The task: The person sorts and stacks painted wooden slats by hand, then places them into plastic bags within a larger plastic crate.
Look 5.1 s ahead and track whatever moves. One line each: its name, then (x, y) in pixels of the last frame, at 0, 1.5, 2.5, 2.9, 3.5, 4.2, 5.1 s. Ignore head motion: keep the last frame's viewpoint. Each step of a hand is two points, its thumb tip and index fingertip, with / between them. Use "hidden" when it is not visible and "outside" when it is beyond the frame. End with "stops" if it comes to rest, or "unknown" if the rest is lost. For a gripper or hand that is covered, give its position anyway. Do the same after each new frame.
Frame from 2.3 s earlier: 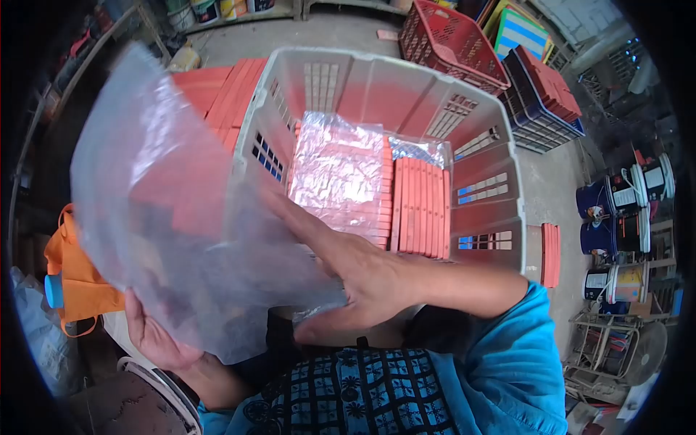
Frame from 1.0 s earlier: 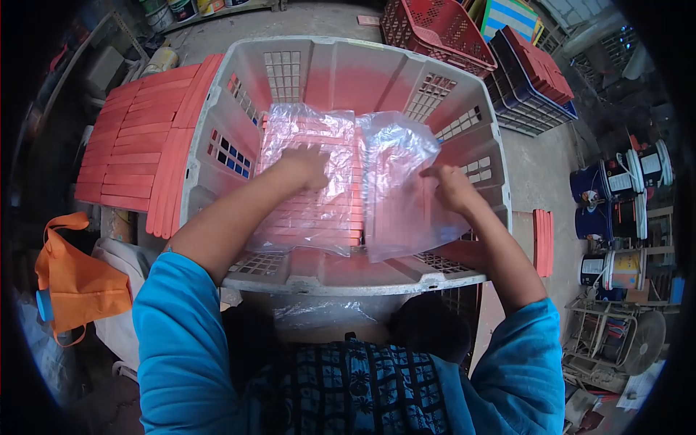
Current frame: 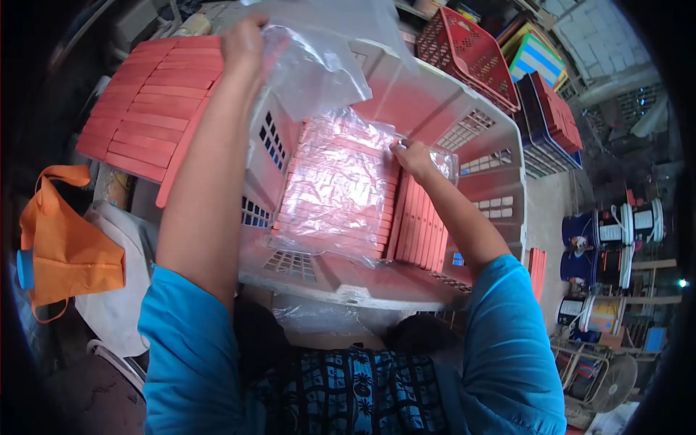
clear plastic bag: (321, 54) (299, 92) (303, 99) (301, 100) (299, 100) (409, 220) (447, 186)
clear plastic bag: (339, 187) (356, 214) (369, 179) (347, 196) (336, 172) stops
left hand: (261, 19)/(273, 16) (275, 37)/(274, 38) (280, 33)/(278, 35) (280, 27)/(279, 31) (276, 22)/(277, 27) (420, 128)/(402, 122) (416, 178)/(389, 170)
right hand: (391, 149)/(398, 153) (336, 170)/(325, 163) (385, 132)/(382, 130) (397, 175)/(394, 174) (378, 170)/(398, 146) (422, 197)/(498, 112) (494, 188)/(494, 170)

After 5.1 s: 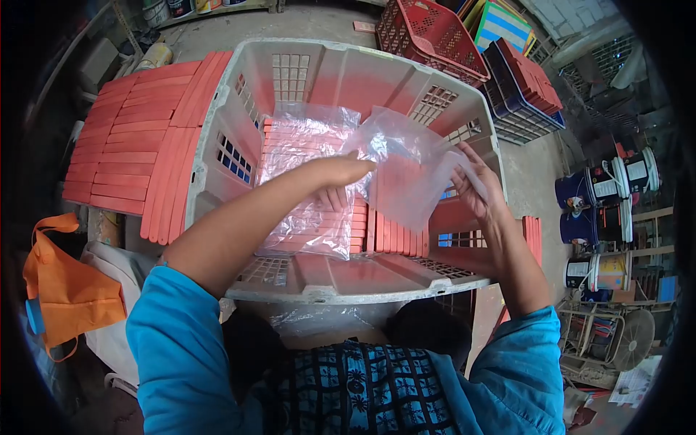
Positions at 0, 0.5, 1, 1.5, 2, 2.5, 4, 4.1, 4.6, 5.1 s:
clear plastic bag: (408, 169) (401, 181) (391, 191) (392, 193) (392, 192) (390, 192) (396, 183) stops
red wooden slat: (500, 320) (500, 320) (500, 320) (500, 320) (500, 320) (500, 320) (500, 320) (502, 320) (511, 323) (431, 367)
left hand: (375, 167)/(350, 164) (369, 180)/(388, 157) (363, 203)/(365, 204) (373, 200)/(371, 187) (366, 214)/(365, 212) (353, 210)/(338, 203) (320, 163)/(328, 131) (336, 167)/(346, 135) (426, 353)/(442, 334) (440, 382)/(460, 332)
right hand: (462, 162)/(461, 143) (456, 214)/(442, 191) (445, 220)/(443, 219) (421, 203)/(425, 199) (413, 221)/(410, 211) (412, 228)/(410, 215) (558, 242)/(577, 227) (538, 273)/(551, 264) (502, 335)/(507, 334) (442, 396)/(456, 366)

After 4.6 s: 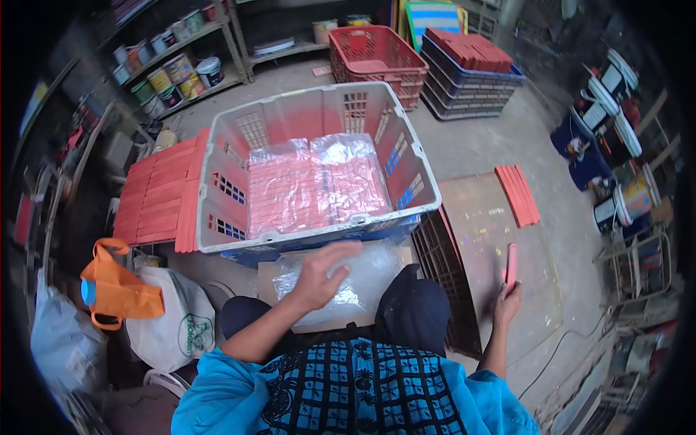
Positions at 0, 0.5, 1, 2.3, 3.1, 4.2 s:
red wooden slat: (511, 269) (314, 268) (268, 134) (342, 219) (332, 216) (336, 203)
left hand: (349, 268)/(356, 248) (326, 265)/(348, 230) (277, 285)/(298, 255) (272, 272)/(291, 244) (273, 273)/(291, 245) (302, 275)/(318, 255)
right hand: (504, 283)/(512, 282) (349, 292)/(348, 257) (318, 130)/(314, 122) (352, 214)/(348, 214) (343, 215)/(338, 209) (392, 142)/(393, 123)

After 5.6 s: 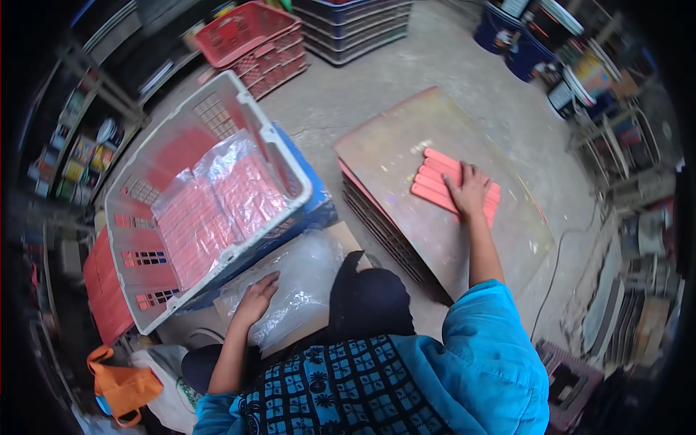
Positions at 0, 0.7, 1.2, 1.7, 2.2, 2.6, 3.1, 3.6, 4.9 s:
red wooden slat: (440, 200) (464, 248) (463, 258) (460, 256) (460, 256) (460, 256) (460, 256) (460, 256) (444, 240)
red wooden slat: (444, 190) (462, 227) (462, 227) (464, 233) (463, 246) (463, 246) (463, 246) (463, 246) (448, 234)
red wooden slat: (447, 183) (465, 215) (465, 215) (465, 215) (468, 217) (467, 236) (468, 238) (468, 238) (451, 230)
red wooden slat: (450, 175) (469, 206) (469, 206) (469, 206) (469, 206) (469, 206) (473, 208) (467, 229) (455, 225)
red wooden slat: (455, 166) (472, 196) (472, 196) (472, 196) (472, 196) (472, 196) (472, 196) (472, 196) (458, 220)
left hand: (275, 285)/(277, 273) (437, 229)/(422, 229) (431, 229)/(413, 230) (420, 223)/(429, 212) (444, 214)/(434, 201) (435, 214)/(425, 214) (444, 194)/(442, 194) (444, 209)/(427, 209) (416, 219)/(412, 216)
right hand: (444, 178)/(464, 163) (492, 266)/(499, 255) (500, 262)/(503, 257) (498, 251)/(501, 242) (501, 245)/(503, 235) (502, 251)/(505, 245) (501, 230)/(505, 220) (505, 231)/(509, 223) (457, 260)/(465, 215)

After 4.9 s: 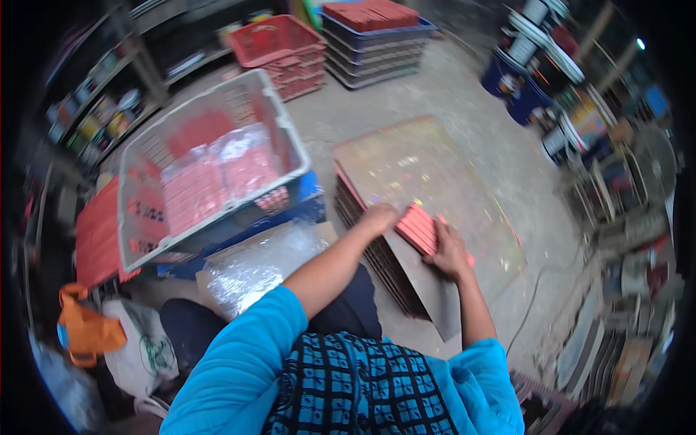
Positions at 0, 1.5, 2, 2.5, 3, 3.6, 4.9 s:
red wooden slat: (416, 239) (233, 210) (236, 210) (236, 210) hidden hidden hidden
red wooden slat: (421, 235) (232, 205) (236, 205) (236, 205) hidden hidden hidden
red wooden slat: (424, 231) (228, 200) (236, 200) (236, 200) hidden hidden hidden
red wooden slat: (427, 226) (226, 195) (234, 196) (234, 196) hidden hidden hidden
red wooden slat: (431, 222) (218, 190) (218, 191) (181, 210) hidden hidden hidden
red wooden slat: hidden hidden hidden (117, 251) (117, 251) (123, 257) (268, 208)
red wooden slat: hidden hidden hidden (121, 249) (121, 249) (127, 253) (291, 203)
red wooden slat: hidden hidden hidden (123, 247) (123, 247) (126, 252) (288, 218)
red wooden slat: hidden hidden hidden (126, 245) (126, 245) (129, 248) (319, 211)
red wooden slat: hidden hidden hidden (131, 242) (131, 242) (133, 243) (337, 209)
left hand: (393, 216)/(391, 216) (180, 272)/(186, 249) (179, 274)/(186, 250) (171, 285)/(179, 265) (106, 294)/(108, 288) (128, 280)/(129, 273) (282, 278)/(281, 233)
right hand: (427, 258)/(437, 218) (242, 203)/(216, 187) (224, 193)/(216, 185) (170, 197)/(160, 183) (129, 283)/(140, 270) (139, 263)/(142, 265) (319, 276)/(324, 254)

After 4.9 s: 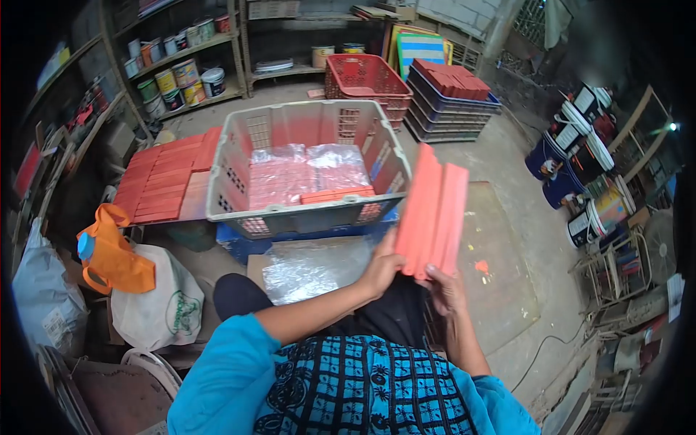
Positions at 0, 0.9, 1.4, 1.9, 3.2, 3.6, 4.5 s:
red wooden slat: (410, 207) (469, 265) (463, 265) (467, 263) (469, 266) stops
red wooden slat: (420, 210) (469, 279) stops
red wooden slat: (431, 215) (493, 282) (493, 282) (493, 282) (477, 272) (473, 278) (473, 278)
red wooden slat: (444, 219) (491, 291) (491, 291) (491, 291) (491, 291) (492, 283) (478, 279)
red wooden slat: (456, 221) (497, 294) (500, 295) (500, 295) (500, 295) (500, 295) (502, 287)
left hand: (404, 260)/(408, 228) (450, 286)/(450, 280) (446, 276)/(448, 280) (458, 287)/(451, 276) (463, 288)/(461, 277) (461, 289)/(459, 288) (462, 286)/(461, 284)
right hand: (429, 265)/(429, 253) (489, 316)/(491, 319) (460, 295)/(470, 292) (462, 291)/(474, 286) (477, 285)/(481, 282) (486, 299)/(489, 296) (492, 307)/(498, 306)

